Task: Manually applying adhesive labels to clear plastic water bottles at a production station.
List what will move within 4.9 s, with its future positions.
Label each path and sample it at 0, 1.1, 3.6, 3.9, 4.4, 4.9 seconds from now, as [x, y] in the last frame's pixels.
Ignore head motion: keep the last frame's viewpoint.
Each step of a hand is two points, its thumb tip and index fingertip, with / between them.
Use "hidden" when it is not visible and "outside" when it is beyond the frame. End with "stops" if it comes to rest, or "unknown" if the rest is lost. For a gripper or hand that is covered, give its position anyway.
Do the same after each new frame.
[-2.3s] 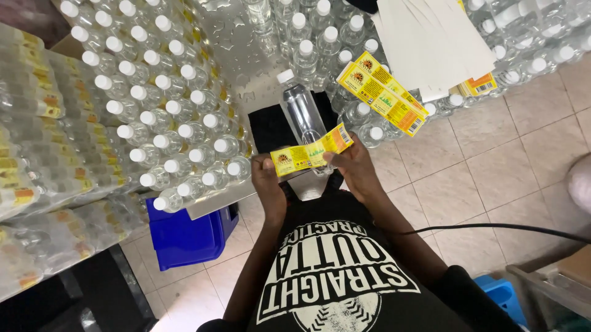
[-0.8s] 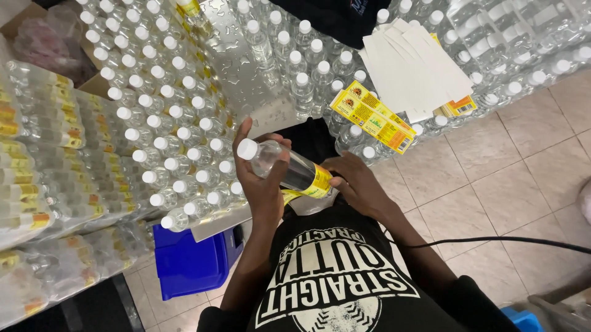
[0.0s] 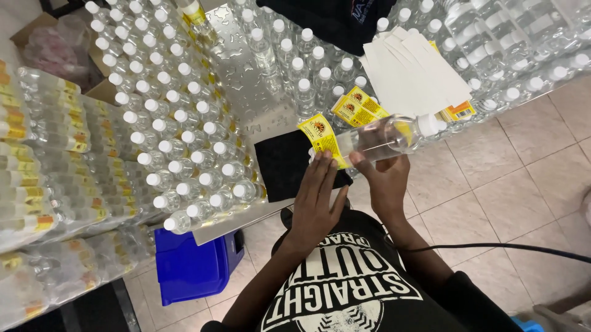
clear water bottle with white cap: [383, 140] [402, 161] hidden [190, 12] stops
yellow adhesive label: [325, 143] [362, 185] hidden [198, 26] stops
left hand: [346, 185]/[336, 161] [349, 169]/[376, 160] [318, 169]/[309, 153] [290, 157]/[283, 145] [304, 173]/[303, 141] [267, 114]/[266, 81]
right hand: [344, 154]/[370, 131] [381, 186]/[392, 141] unknown

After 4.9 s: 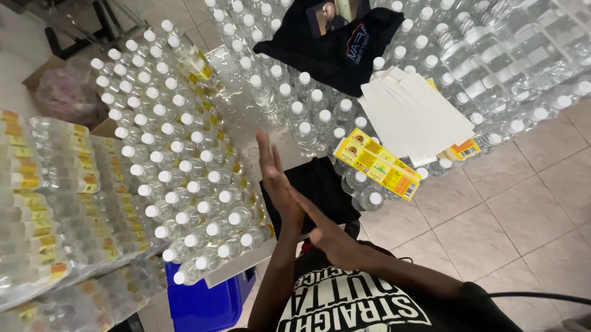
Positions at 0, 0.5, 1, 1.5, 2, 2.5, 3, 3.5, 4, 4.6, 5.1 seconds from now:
clear water bottle with white cap: [264, 99] [264, 99] [253, 96] [246, 116] [292, 188] [301, 195] stops
yellow adhesive label: [374, 169] [374, 169] [374, 169] [374, 169] [381, 169] [396, 204] [372, 222] [338, 214] [341, 218] [349, 210] [338, 220]
white label backing strip: hidden hidden hidden hidden hidden hidden [372, 223] [338, 216] [341, 219] [347, 211] [310, 208]
left hand: [274, 175]/[271, 137] [275, 165]/[276, 131] [266, 106]/[234, 92] [266, 117]/[231, 116] [305, 186]/[276, 182] [311, 191]/[282, 187] [307, 202]/[298, 187] [320, 214]/[318, 203] [327, 216]/[326, 205] [336, 218]/[334, 215] [292, 201]/[292, 198]
right hand: [315, 230]/[298, 192] [313, 180]/[292, 146] [405, 198]/[386, 181] [407, 202]/[389, 187] [427, 189]/[415, 187] [445, 202]/[440, 199] [385, 212]/[387, 198] [337, 219]/[341, 202] [332, 222]/[335, 205] [358, 201]/[356, 199] [359, 239]/[358, 230]

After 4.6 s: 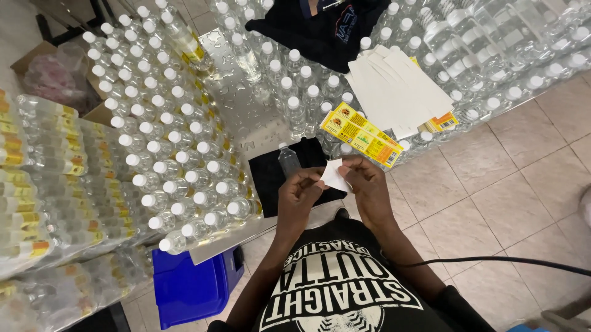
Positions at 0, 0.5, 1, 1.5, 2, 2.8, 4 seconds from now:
yellow adhesive label: [335, 175] [325, 185] [345, 178] [356, 183] [380, 190] [500, 183] [289, 184]
white label backing strip: [333, 175] [298, 173] [334, 201] [349, 198] [379, 192] [387, 71] hidden
left hand: [322, 181]/[320, 179] [281, 164]/[281, 163] [325, 178]/[319, 164] [366, 208]/[359, 175] [378, 179]/[391, 176] [384, 51]/[376, 42] [284, 181]/[271, 159]
right hand: [344, 167]/[342, 165] [344, 204]/[343, 196] [359, 180]/[360, 175] [357, 194]/[360, 188] [385, 198]/[387, 188] [523, 194]/[520, 181] [310, 175]/[312, 158]

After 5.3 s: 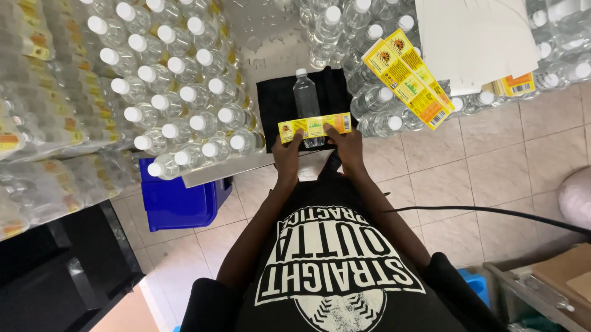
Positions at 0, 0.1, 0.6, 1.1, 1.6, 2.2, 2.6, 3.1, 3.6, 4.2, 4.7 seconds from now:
clear water bottle with white cap: [307, 104] [307, 104] [307, 104] [307, 104] [307, 104] [303, 95] [285, 117] [300, 122] [311, 130] [423, 105] [359, 134]
yellow adhesive label: [315, 127] [313, 126] [312, 128] [312, 128] [312, 125] [329, 125] [326, 127] [334, 144] [336, 151] [353, 97] [323, 141]
left hand: [305, 130]/[299, 133] [305, 130]/[299, 133] [303, 131]/[298, 134] [302, 132]/[297, 134] [304, 129]/[298, 129] [261, 128]/[274, 124] [275, 95]/[255, 79] [311, 111]/[280, 94] [347, 133]/[315, 95] [368, 156]/[356, 124] [354, 161]/[335, 113]
right hand: [323, 124]/[328, 127] [321, 124]/[327, 128] [319, 125]/[323, 126] [317, 127]/[321, 128] [314, 131]/[323, 124] [328, 147]/[342, 113] [329, 153]/[347, 105] [316, 155]/[332, 104] [333, 162]/[353, 107] [386, 116]/[414, 92] [320, 163]/[353, 112]

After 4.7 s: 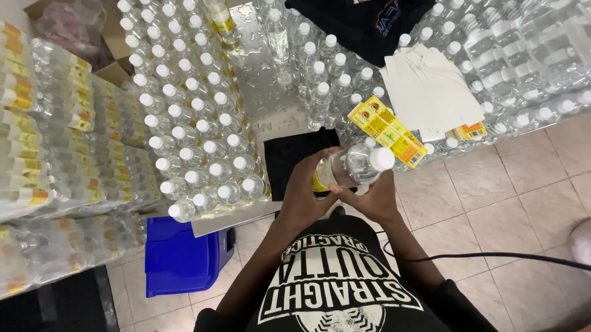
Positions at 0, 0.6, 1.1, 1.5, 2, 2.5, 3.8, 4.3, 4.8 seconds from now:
clear water bottle with white cap: [351, 166] [314, 169] [302, 131] [244, 39] [230, 22] [227, 26] stops
yellow adhesive label: [322, 175] [301, 184] [289, 155] [244, 57] [235, 46] [227, 36] stops
clear water bottle with white cap: [277, 37] [277, 37] [277, 37] hidden hidden hidden [306, 158] [309, 152] [415, 128]
left hand: [349, 188]/[330, 150] [325, 193]/[306, 159] [315, 192]/[303, 163] [305, 212]/[310, 199] [287, 213]/[290, 208] [289, 218]/[292, 214] [311, 217]/[310, 209] [311, 208]/[311, 199] [344, 188]/[351, 178]
right hand: [320, 187]/[344, 147] [305, 193]/[318, 151] [301, 156]/[308, 111] [235, 52]/[255, 19] [228, 35]/[233, 16] [229, 33]/[234, 12] [291, 141]/[299, 139] [295, 135]/[299, 129] [421, 170]/[409, 153]

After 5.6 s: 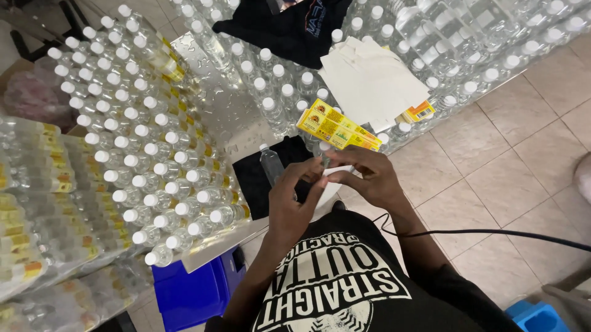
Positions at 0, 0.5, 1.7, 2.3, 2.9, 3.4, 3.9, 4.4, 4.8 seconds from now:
yellow adhesive label: [336, 172] [320, 184] [313, 173] [319, 169] [338, 177] [391, 163] [477, 120] [412, 115] [284, 186]
white label backing strip: [336, 172] [321, 184] [271, 162] [307, 196] [335, 179] [385, 163] [376, 75] [374, 81] [374, 81]
left hand: [324, 179]/[319, 162] [290, 172]/[289, 161] [251, 163]/[248, 167] [301, 171]/[294, 154] [347, 186]/[342, 157] [396, 142]/[406, 136] [352, 46]/[357, 43] [351, 116]/[364, 119] [270, 183]/[274, 178]
right hand: [332, 179]/[330, 157] [310, 168]/[316, 146] [330, 179]/[334, 181] [337, 166]/[335, 163] [343, 178]/[340, 171] [406, 162]/[401, 156] [530, 156]/[526, 152] [428, 154]/[407, 149] [322, 196]/[307, 204]

